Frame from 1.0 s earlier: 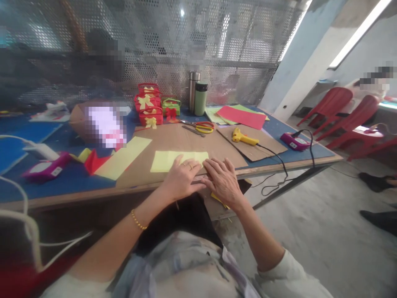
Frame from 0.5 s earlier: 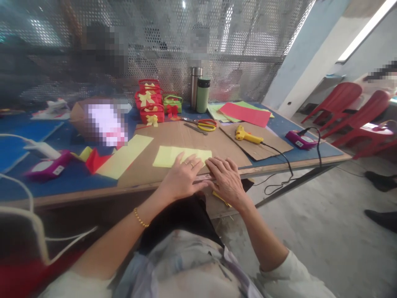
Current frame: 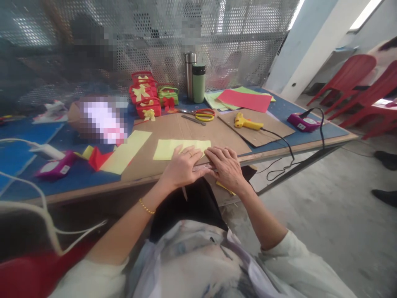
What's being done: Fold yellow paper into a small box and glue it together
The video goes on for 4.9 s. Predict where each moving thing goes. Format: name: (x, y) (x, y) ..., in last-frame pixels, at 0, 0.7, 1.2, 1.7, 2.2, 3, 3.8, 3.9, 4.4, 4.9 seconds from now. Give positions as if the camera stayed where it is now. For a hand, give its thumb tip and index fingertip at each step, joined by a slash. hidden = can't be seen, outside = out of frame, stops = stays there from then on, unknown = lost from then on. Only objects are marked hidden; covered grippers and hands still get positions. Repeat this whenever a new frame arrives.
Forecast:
creased yellow paper strip: (182, 151) (182, 152) (178, 157) (178, 159) (178, 159) (178, 160) (177, 159) (177, 160) (178, 159) (177, 151)
left hand: (209, 171)/(205, 156) (208, 171)/(206, 157) (203, 172)/(203, 158) (205, 174)/(203, 161) (201, 176)/(200, 166) (198, 172)/(200, 164) (197, 171)/(199, 166) (197, 172)/(199, 166) (199, 177)/(199, 165) (158, 182)/(159, 172)
right hand: (204, 167)/(205, 153) (204, 167)/(205, 150) (200, 173)/(198, 157) (202, 173)/(198, 158) (203, 163)/(199, 160) (203, 160)/(207, 157) (196, 157)/(200, 158) (196, 160)/(200, 158) (199, 151)/(202, 154) (191, 164)/(195, 158)

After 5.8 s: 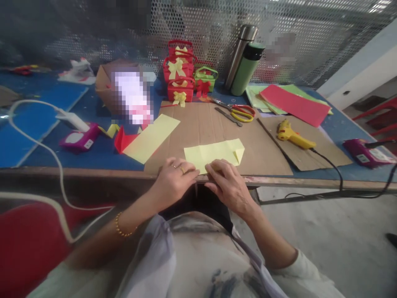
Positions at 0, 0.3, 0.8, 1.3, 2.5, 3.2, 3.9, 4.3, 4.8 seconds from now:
left hand: (194, 176)/(200, 174) (193, 170)/(196, 173) (199, 160)/(197, 166) (202, 156)/(199, 163) (201, 157)/(199, 162) (199, 157)/(198, 162) stops

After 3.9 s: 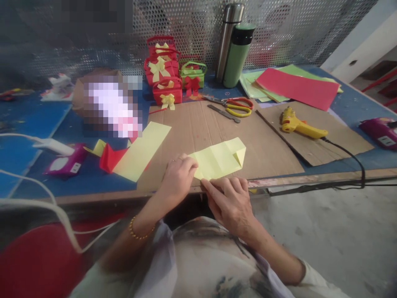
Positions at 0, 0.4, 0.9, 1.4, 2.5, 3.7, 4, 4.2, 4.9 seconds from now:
left hand: (193, 167)/(195, 171) (193, 167)/(196, 172) (193, 167)/(194, 171) (203, 188)/(200, 174) (204, 186)/(200, 170) (195, 172)/(190, 176) (195, 174)/(190, 175) (193, 174)/(190, 177) (184, 173)/(181, 173)

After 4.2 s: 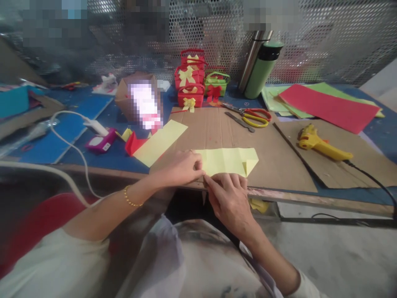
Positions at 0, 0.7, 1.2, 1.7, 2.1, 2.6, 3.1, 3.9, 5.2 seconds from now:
left hand: (200, 171)/(197, 172) (192, 167)/(190, 167) (185, 162)/(183, 161) (203, 163)/(196, 164) (202, 156)/(196, 160) (203, 178)/(206, 177) (202, 179)/(205, 178) (199, 181)/(207, 172) (212, 185)/(208, 173)

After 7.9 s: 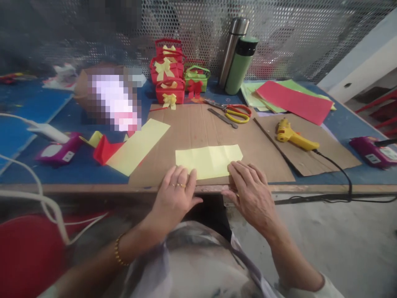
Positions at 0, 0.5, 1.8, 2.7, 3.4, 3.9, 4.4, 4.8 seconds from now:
left hand: (201, 194)/(196, 172) (204, 193)/(193, 166) (200, 186)/(191, 160) (206, 192)/(209, 161) (201, 188)/(189, 158) (198, 186)/(191, 156) (209, 198)/(207, 171) (205, 191)/(199, 162)
right hand: (222, 186)/(225, 165) (220, 188)/(223, 168) (208, 190)/(217, 174) (208, 187)/(211, 164) (210, 187)/(216, 169) (212, 189)/(216, 167) (210, 193)/(209, 168) (210, 189)/(209, 167)

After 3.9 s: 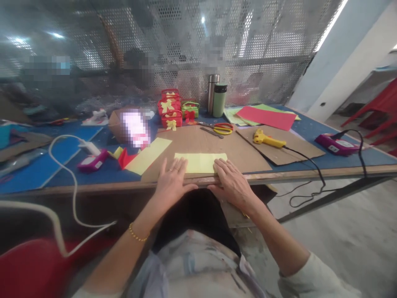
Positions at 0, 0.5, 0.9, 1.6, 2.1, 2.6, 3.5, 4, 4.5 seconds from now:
left hand: (196, 184)/(189, 159) (206, 192)/(203, 169) (202, 186)/(196, 164) (211, 192)/(205, 168) (211, 189)/(206, 169) (212, 189)/(206, 169) (201, 179)/(187, 161) (197, 176)/(191, 155) (190, 182)/(199, 180)
right hand: (208, 185)/(209, 165) (208, 190)/(203, 167) (207, 187)/(203, 167) (208, 186)/(210, 162) (211, 183)/(210, 165) (215, 185)/(215, 166) (211, 185)/(213, 166) (219, 180)/(218, 178) (210, 189)/(208, 182)

